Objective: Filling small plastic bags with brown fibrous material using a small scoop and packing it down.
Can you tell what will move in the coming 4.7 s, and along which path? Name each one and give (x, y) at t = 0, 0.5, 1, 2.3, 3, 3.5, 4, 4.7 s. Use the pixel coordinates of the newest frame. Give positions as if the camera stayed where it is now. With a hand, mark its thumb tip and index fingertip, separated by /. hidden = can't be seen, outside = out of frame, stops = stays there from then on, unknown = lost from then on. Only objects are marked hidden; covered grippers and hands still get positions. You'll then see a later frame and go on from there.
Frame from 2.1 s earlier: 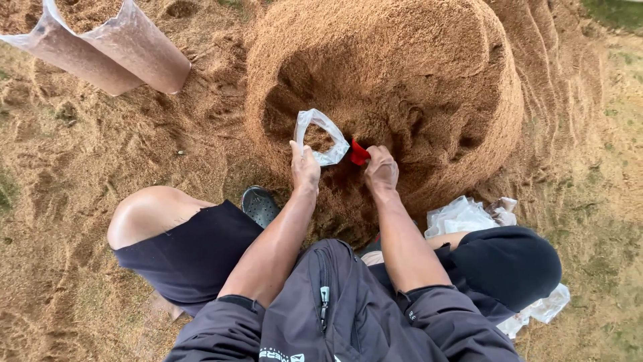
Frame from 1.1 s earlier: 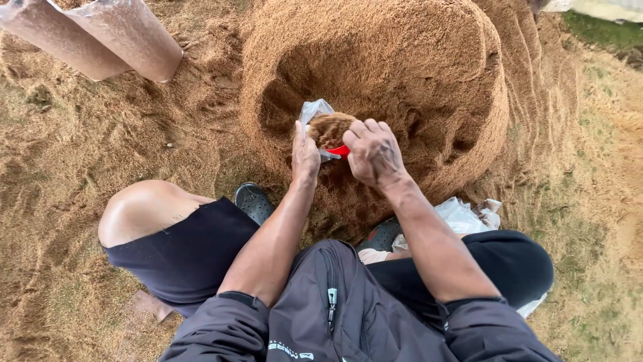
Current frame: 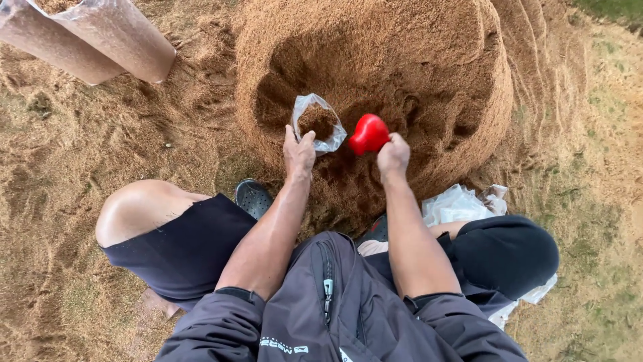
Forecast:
small red scoop: (370, 134) (384, 151) stops
left hand: (313, 133)/(288, 126) (301, 131)/(295, 123) (307, 125)/(306, 117) (300, 126)/(295, 118) (302, 127)/(301, 120) (306, 125)/(300, 112) (295, 120)/(293, 110) (305, 126)/(301, 124)
right hand: (387, 146)/(378, 140) (335, 130)/(342, 126) (320, 156)/(316, 122) (339, 140)/(331, 132) (320, 167)/(316, 141) (319, 138)/(312, 130) (325, 165)/(317, 147) (315, 153)/(312, 130)

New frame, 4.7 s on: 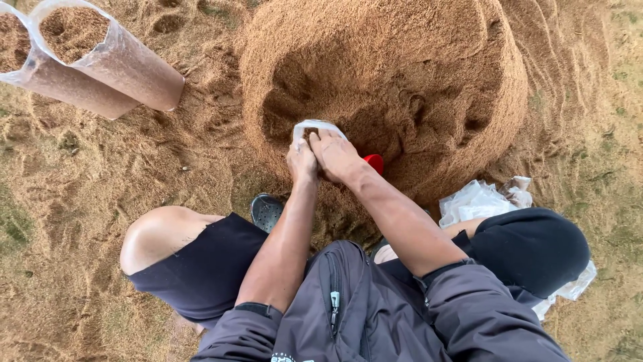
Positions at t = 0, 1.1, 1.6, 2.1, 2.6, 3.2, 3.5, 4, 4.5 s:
small red scoop: (372, 163) (372, 163) (372, 163) (363, 158) (350, 161) (357, 143) (368, 127) (338, 150) (325, 134)
left hand: (305, 138)/(301, 136) (323, 157)/(305, 143) (300, 142)/(288, 138) (288, 137)/(281, 136) (289, 137)/(287, 134) (297, 135)/(295, 127) (298, 134)/(293, 127) (298, 127)/(295, 126) (291, 134)/(303, 127)
right hand: (319, 163)/(314, 140) (315, 133)/(303, 137) (354, 116)/(347, 116) (362, 171)/(367, 169) (356, 160)/(353, 152) (367, 144)/(361, 145) (378, 140)/(374, 138) (354, 157)/(348, 157) (349, 132)/(340, 132)

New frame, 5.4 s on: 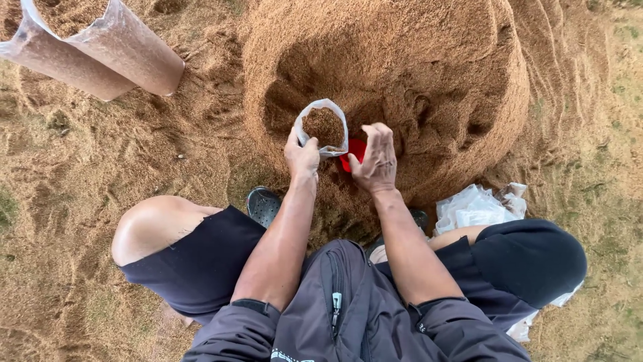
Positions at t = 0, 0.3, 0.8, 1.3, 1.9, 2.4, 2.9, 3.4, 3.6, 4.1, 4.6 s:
small red scoop: (354, 156) (359, 155) (368, 152) stops
left hand: (313, 144)/(300, 121) (304, 129)/(295, 119) (304, 132)/(302, 125) (312, 137)/(299, 137) (303, 131)/(299, 124) (307, 139)/(299, 143) (299, 139)/(297, 141) (309, 138)/(303, 141) (307, 134)/(303, 137) (309, 135)/(293, 134) (304, 131)/(298, 130)
right hand: (349, 152)/(359, 130) (337, 141)/(344, 144) (330, 149)/(318, 115) (333, 143)/(331, 149) (315, 148)/(314, 144) (328, 145)/(330, 150) (320, 142)/(320, 142) (324, 148)/(320, 149) (319, 146)/(313, 141) stops

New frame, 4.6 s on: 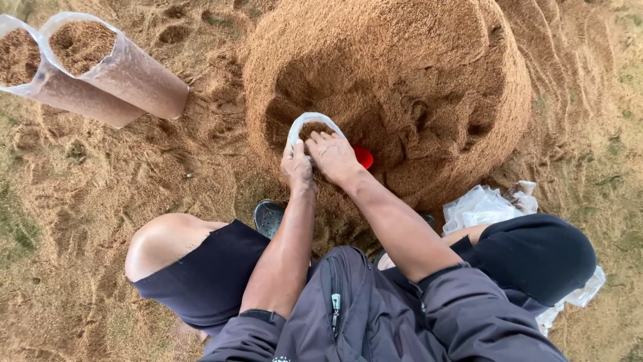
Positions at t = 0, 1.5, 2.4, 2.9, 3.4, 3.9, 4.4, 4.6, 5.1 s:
small red scoop: (363, 158) (369, 149) (338, 137) (315, 135) (369, 124) (369, 139) (368, 159) stops
left hand: (299, 141)/(294, 141) (297, 137)/(289, 135) (266, 141)/(286, 129) (265, 144)/(289, 128) (296, 136)/(290, 130) (304, 139)/(299, 140) (301, 144)/(300, 137) (300, 144)/(298, 137) (308, 138)/(289, 130)
right hand: (315, 151)/(313, 151) (369, 151)/(372, 152) (343, 150)/(347, 146) (332, 138)/(331, 138) (378, 131)/(379, 132) (339, 136)/(344, 141) (327, 151)/(315, 138) (325, 168)/(306, 143) (320, 152)/(320, 158)

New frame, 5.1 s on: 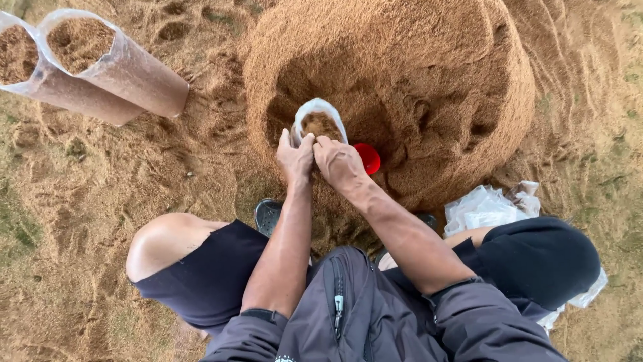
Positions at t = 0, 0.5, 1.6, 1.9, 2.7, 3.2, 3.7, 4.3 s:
small clear plastic bag: (320, 125) (312, 134) (320, 130) (323, 136) (318, 137) (313, 141) (308, 143) (314, 139)
small red scoop: (367, 159) (367, 159) (367, 159) (367, 159) (367, 159) (360, 160) (351, 167) (360, 143)
left hand: (310, 139)/(291, 131) (293, 138)/(292, 130) (308, 135)/(282, 133) (299, 135)/(299, 132) (300, 140)/(299, 135) (287, 131)/(286, 131) (280, 136)/(284, 138) (304, 141)/(289, 127)
right hand: (322, 153)/(322, 159) (320, 155)/(316, 153) (336, 149)/(329, 149) (317, 152)/(315, 152) (315, 158)/(310, 153) (363, 184)/(364, 170) (358, 167)/(356, 160) (365, 144)/(364, 144)

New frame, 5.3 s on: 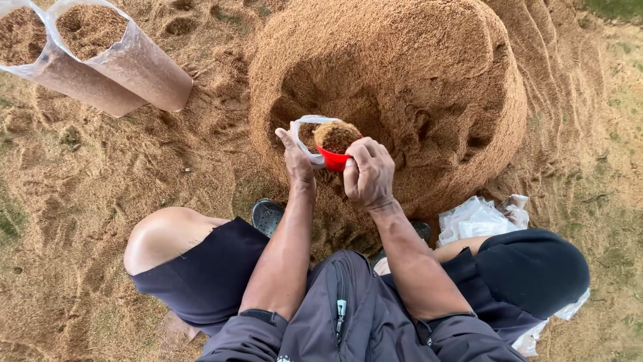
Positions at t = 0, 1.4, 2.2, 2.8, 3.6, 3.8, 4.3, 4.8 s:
small clear plastic bag: (312, 139) (321, 139) (322, 144) (327, 146) (320, 136) stops
small red scoop: (338, 153) (359, 155) (379, 159) stops
left hand: (276, 133)/(299, 120) (301, 133)/(295, 132) (314, 140)/(303, 129) (309, 144)/(315, 129) (298, 140)/(296, 132) (297, 132)/(296, 127) (301, 131)/(301, 123) (298, 128)/(284, 120)
right hand: (351, 159)/(348, 159) (356, 152)/(362, 153) (334, 133)/(343, 129) (344, 132)/(342, 124) (344, 128)/(344, 118) (319, 163)/(309, 134) (325, 153)/(310, 148) (325, 154)/(325, 155)

